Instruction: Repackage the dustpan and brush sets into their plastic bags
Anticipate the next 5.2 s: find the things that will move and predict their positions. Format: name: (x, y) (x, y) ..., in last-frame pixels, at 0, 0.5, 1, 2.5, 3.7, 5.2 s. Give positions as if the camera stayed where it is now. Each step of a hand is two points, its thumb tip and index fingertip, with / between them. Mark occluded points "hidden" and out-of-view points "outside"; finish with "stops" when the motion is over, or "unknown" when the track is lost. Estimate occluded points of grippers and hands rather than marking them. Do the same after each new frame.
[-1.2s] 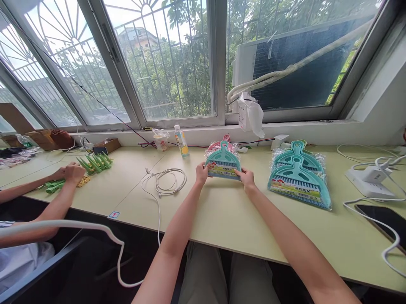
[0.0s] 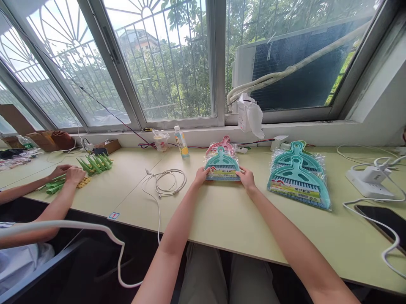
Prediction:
left hand: (212, 167)/(211, 170) (215, 169)/(216, 169) (214, 170)/(213, 169) (223, 170)/(212, 169) (215, 165)/(215, 168) unknown
right hand: (236, 172)/(237, 167) (239, 172)/(239, 167) (234, 171)/(236, 167) (230, 171)/(243, 165) (239, 170)/(241, 165) (229, 176)/(220, 170)

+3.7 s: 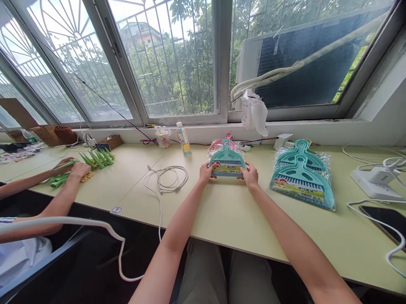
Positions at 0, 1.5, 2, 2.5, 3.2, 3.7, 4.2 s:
small teal dustpan and brush set in a bag: (226, 161) hidden (257, 164) stops
right hand: (241, 168)/(243, 162) (231, 173)/(222, 167) (228, 174)/(221, 171) (228, 173)/(219, 170) (227, 172)/(219, 172) (226, 173)/(219, 173) (228, 174)/(217, 165)

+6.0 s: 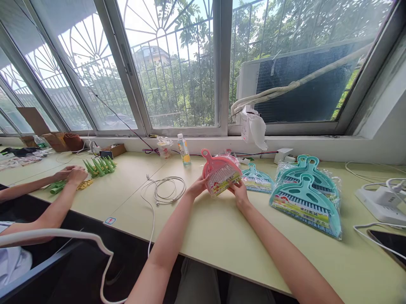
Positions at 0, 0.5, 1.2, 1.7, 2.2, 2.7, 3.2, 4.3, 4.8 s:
pink dustpan: (221, 172) (215, 178) (210, 187) (217, 182) (218, 178) (208, 173) (203, 170) (233, 173) (221, 170)
pink hand brush with white bristles: (221, 172) (215, 178) (210, 186) (217, 181) (218, 176) (209, 173) (204, 170) (236, 172) (230, 180)
colorful cardboard label: (225, 182) (222, 186) (218, 192) (226, 187) (227, 186) (223, 189) (233, 197) stops
clear plastic bag: (221, 173) (213, 179) (204, 187) (171, 189) stops
left hand: (209, 175)/(213, 171) (194, 169)/(201, 168) (200, 170)/(199, 170) (169, 174)/(169, 173) (186, 166)/(182, 161) (195, 166)/(193, 164) (193, 166)/(190, 165) (229, 181)/(228, 168) (210, 168)/(215, 165)
right hand: (228, 181)/(232, 178) (223, 182)/(228, 180) (218, 185)/(220, 181) (227, 181)/(230, 178) (229, 180)/(232, 177) (226, 187)/(225, 182) (235, 186)/(237, 177) (234, 174)/(237, 173) (226, 176)/(231, 176)

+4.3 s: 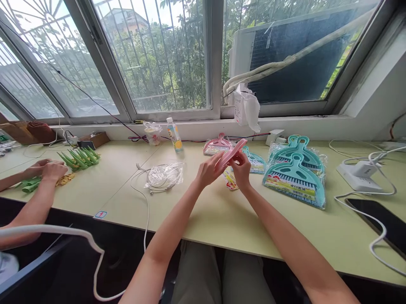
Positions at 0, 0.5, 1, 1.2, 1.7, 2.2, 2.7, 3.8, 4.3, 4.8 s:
pink dustpan: (228, 157) (215, 155) (203, 174) (204, 177) (206, 178) (206, 178) (206, 178) (210, 183) (218, 195) (218, 195)
pink hand brush with white bristles: (231, 155) (225, 164) (237, 168) (235, 178) (234, 178) (235, 178) (234, 178) (227, 176) (217, 191) (217, 193)
left hand: (224, 165)/(223, 151) (204, 153)/(208, 150) (198, 161)/(197, 168) (198, 164)/(195, 171) (196, 164)/(197, 169) (193, 163)/(196, 167) (194, 163)/(196, 168) (204, 168)/(198, 174) (213, 170)/(209, 180) (213, 166)/(211, 172)
right hand: (229, 157)/(232, 157) (221, 160)/(226, 160) (234, 156)/(238, 161) (233, 168)/(238, 169) (237, 166)/(240, 169) (243, 164)/(244, 168) (236, 166)/(241, 170) (226, 165)/(230, 169) (215, 177)/(221, 180) (214, 178)/(219, 183)

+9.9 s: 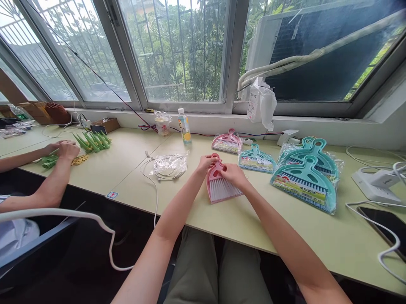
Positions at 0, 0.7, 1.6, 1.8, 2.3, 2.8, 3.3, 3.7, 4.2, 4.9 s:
pink dustpan: (221, 184) (218, 154) (206, 147) (209, 149) (228, 157) (229, 155) (230, 157) (228, 155) (227, 153) (227, 151)
pink hand brush with white bristles: (221, 184) (218, 155) (208, 147) (211, 149) (228, 155) (228, 153) (229, 154) (227, 152) stops
colorful cardboard label: hidden (236, 173) (232, 182) (226, 174) (239, 163) (238, 161) (237, 163) (238, 161) (236, 157) (236, 156)
left hand: (221, 159)/(218, 158) (212, 154)/(212, 152) (207, 153)/(202, 147) (210, 155)/(206, 149) (228, 168)/(228, 154) (228, 165)/(227, 153) (229, 168)/(229, 155) (227, 166)/(225, 154) stops
right hand: (220, 170)/(221, 172) (252, 152)/(247, 155) (224, 182)/(222, 173) (224, 169)/(226, 168) (243, 155)/(246, 159) (240, 152)/(245, 156) (239, 155)/(243, 159) (242, 153)/(248, 154) (235, 157)/(236, 155) (236, 157)/(235, 156)

